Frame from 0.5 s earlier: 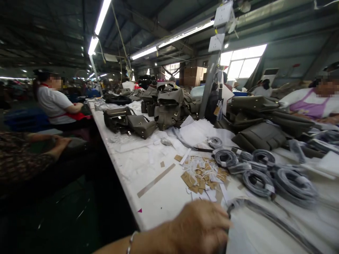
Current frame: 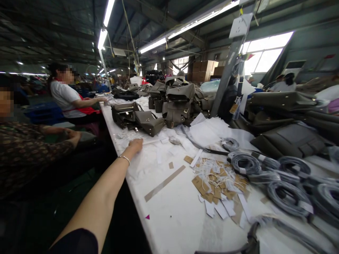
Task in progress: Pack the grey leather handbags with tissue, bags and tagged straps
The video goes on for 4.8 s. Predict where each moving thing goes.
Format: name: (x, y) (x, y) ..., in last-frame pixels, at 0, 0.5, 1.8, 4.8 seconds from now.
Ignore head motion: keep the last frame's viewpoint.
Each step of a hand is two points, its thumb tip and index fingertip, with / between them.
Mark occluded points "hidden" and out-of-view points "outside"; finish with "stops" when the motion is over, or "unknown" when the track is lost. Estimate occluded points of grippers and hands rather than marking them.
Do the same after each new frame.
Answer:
grey leather handbag with tissue-wrapped flap: (275, 243) (275, 243) (275, 243) outside
folded white foam pad: (144, 143) (187, 139) hidden hidden
left hand: (148, 142)/(145, 138) (176, 147)/(179, 140) unknown

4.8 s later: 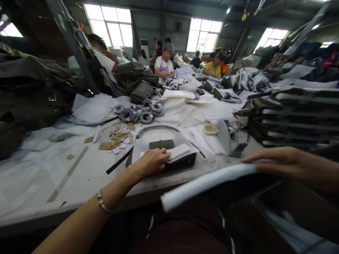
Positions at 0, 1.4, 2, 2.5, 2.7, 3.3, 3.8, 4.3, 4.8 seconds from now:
folded white foam pad: (172, 153) (175, 151) (177, 150) (172, 151) (166, 153) (165, 155) (165, 154) (162, 153) (152, 156)
long white foam tube: hidden (187, 221) (156, 225) (166, 169) (164, 167) (138, 182) stops
left hand: (162, 164)/(170, 158) (163, 161)/(171, 155) (163, 161)/(172, 155) (166, 163)/(168, 159) (169, 165)/(171, 154) (168, 167)/(171, 156) (168, 164)/(171, 155) (163, 163)/(168, 154) (156, 167)/(162, 159)

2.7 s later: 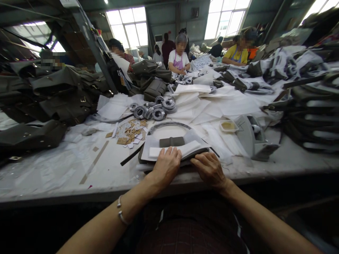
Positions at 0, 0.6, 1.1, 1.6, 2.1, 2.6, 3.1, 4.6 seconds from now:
grey leather handbag with tissue-wrapped flap: (174, 150) (167, 151) (167, 151) (167, 151) (167, 151) (167, 151) (167, 151) (160, 143)
folded white foam pad: (175, 150) (174, 153) (174, 152) (170, 151) (160, 153) (160, 153) (160, 153) (153, 144)
long white foam tube: (167, 167) (139, 179) stops
translucent tissue strip: hidden hidden hidden hidden hidden hidden (212, 134) (222, 181)
left hand: (178, 163)/(180, 152) (177, 164)/(181, 154) (177, 162)/(181, 153) (172, 161)/(177, 152) (164, 164)/(171, 156) (158, 163)/(167, 155) (157, 162)/(167, 153) (157, 153)/(160, 142)
right hand: (197, 163)/(191, 162) (193, 159)/(185, 155) (190, 163)/(183, 153) (186, 164)/(179, 152) (175, 163)/(175, 163) (226, 129)/(225, 126) (212, 138)/(213, 139) (217, 189)/(202, 148)

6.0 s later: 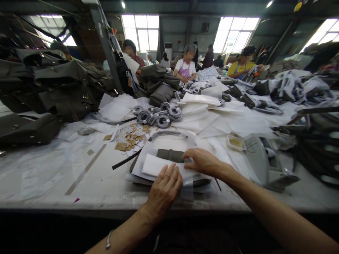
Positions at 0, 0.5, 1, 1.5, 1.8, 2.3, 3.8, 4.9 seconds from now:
grey leather handbag with tissue-wrapped flap: (169, 166) (169, 166) (159, 160) (158, 160) (156, 160) (157, 158) (168, 157) (168, 157)
folded white foam pad: (168, 169) (168, 169) (151, 160) (150, 160) (150, 160) (152, 158) (169, 161) (169, 161)
translucent tissue strip: (188, 176) (187, 155) (174, 158) (173, 155) (169, 162) (168, 163) (190, 158) (189, 165)
left hand: (178, 183)/(181, 175) (176, 182)/(189, 173) (147, 172)/(164, 162) (148, 174)/(160, 165) (150, 174)/(162, 165) (153, 170)/(166, 162) (176, 173)/(183, 162) (179, 174)/(184, 166)
right hand: (185, 163)/(183, 160) (193, 149)/(190, 149) (190, 148)/(188, 147) (174, 141)/(176, 132) (178, 140)/(181, 143) (191, 159)/(191, 162) (192, 178)/(183, 167) (196, 171)/(191, 172)

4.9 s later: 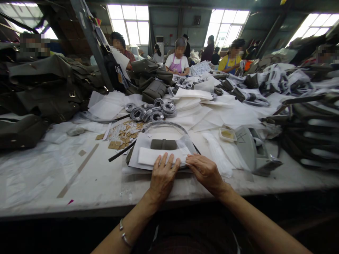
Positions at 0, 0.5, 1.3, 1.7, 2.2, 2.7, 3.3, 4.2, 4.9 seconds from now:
translucent tissue strip: (184, 158) (184, 158) (187, 172) (189, 178) (193, 178) (185, 156) (185, 163) (185, 158) (182, 155)
left hand: (175, 168)/(180, 160) (178, 168)/(180, 161) (179, 171)/(186, 162) (181, 169)/(187, 161) (182, 169)/(188, 162) (188, 176)/(188, 161) (181, 171)/(188, 168) (186, 168)/(183, 170) (182, 165)/(186, 162)
right hand: (191, 164)/(186, 165) (193, 170)/(184, 169) (201, 205)/(192, 196) (198, 188)/(196, 189) (196, 190)/(194, 195) (188, 171)/(186, 176) (186, 167)/(189, 171) (189, 163)/(190, 170) (185, 157)/(187, 160)

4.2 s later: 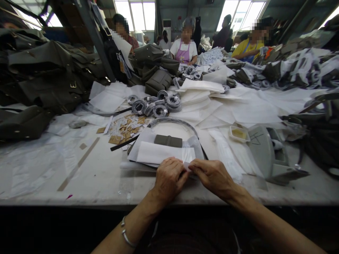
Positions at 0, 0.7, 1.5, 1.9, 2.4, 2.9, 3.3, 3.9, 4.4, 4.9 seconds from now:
piece of clear tape: hidden hidden hidden (287, 163) (301, 169) (228, 177) (183, 158) (186, 159) hidden hidden
left hand: (188, 171)/(185, 173) (184, 168)/(189, 165) (191, 176)/(190, 164) (189, 172)/(191, 163) (189, 172)/(191, 163) (192, 177)/(192, 163) (191, 174)/(192, 162) (191, 173)/(191, 162) (191, 174)/(191, 162) (159, 170)/(165, 158)
right hand: (192, 167)/(193, 173) (188, 158)/(190, 160) (265, 150)/(264, 147) (293, 157)/(290, 164) (311, 168)/(312, 173) (229, 173)/(231, 177) (190, 160)/(188, 160) (186, 155)/(185, 147) (185, 149)/(186, 150) (179, 171)/(174, 159)

